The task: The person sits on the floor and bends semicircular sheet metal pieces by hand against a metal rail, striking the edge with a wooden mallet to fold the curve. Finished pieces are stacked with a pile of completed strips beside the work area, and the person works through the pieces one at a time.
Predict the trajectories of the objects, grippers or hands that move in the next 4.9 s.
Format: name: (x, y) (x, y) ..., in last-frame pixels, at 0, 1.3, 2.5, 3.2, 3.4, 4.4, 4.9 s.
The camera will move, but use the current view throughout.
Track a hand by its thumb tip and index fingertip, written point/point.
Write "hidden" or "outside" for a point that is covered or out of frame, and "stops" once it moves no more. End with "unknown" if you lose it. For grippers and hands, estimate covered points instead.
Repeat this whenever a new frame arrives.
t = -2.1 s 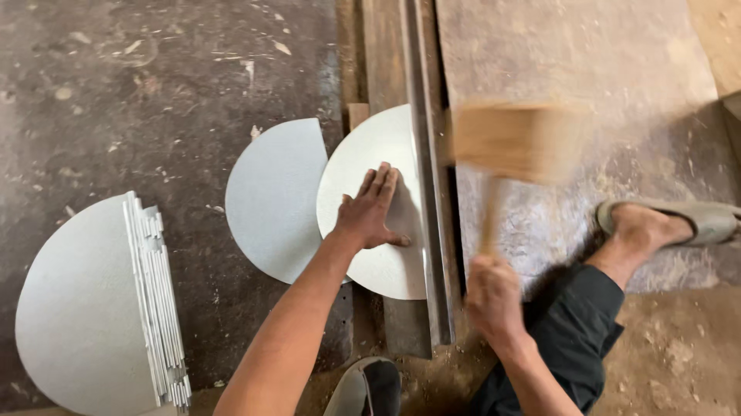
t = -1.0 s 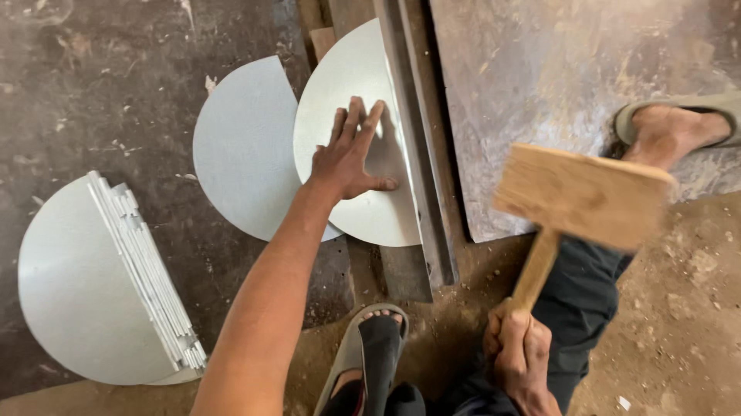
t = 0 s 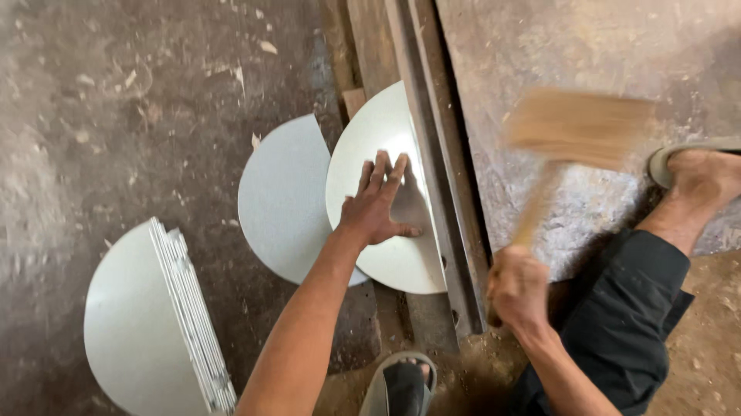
wooden mallet: (570, 136) (458, 88) (575, 168) (496, 228) (574, 237) hidden hidden
left hand: (420, 239)/(406, 156) (419, 239)/(402, 156) (425, 229)/(404, 147) (419, 236)/(402, 151) (420, 235)/(403, 151) (407, 271)/(405, 268) (408, 253)/(410, 254)
right hand: (525, 248)/(510, 266) (478, 167)/(477, 189) (524, 259)/(516, 281) (527, 321)/(517, 344) (543, 335)/(528, 354) unknown

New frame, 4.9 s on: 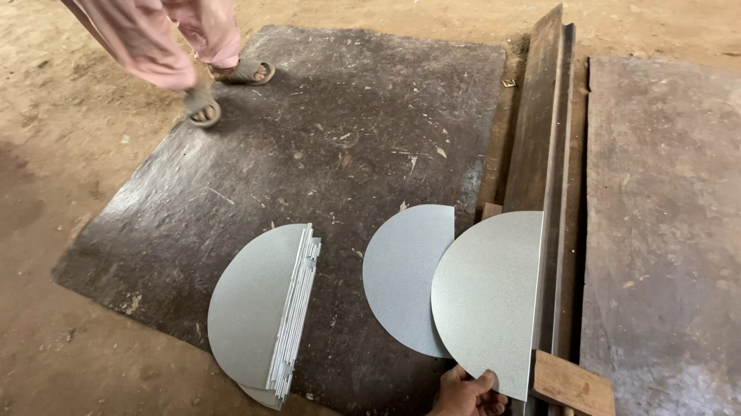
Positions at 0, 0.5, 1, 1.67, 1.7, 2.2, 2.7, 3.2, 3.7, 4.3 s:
wooden mallet: hidden hidden (573, 409) (573, 409) (572, 409) (572, 409) (573, 411) (572, 408) (572, 409) outside
left hand: (492, 368)/(491, 371) (497, 379)/(494, 380) (494, 378)/(487, 383) (494, 378)/(488, 383) (493, 378)/(487, 383) (493, 378)/(485, 383) (491, 378)/(486, 383) (492, 379)/(489, 384) (491, 379)/(484, 385) (491, 386)/(492, 389)

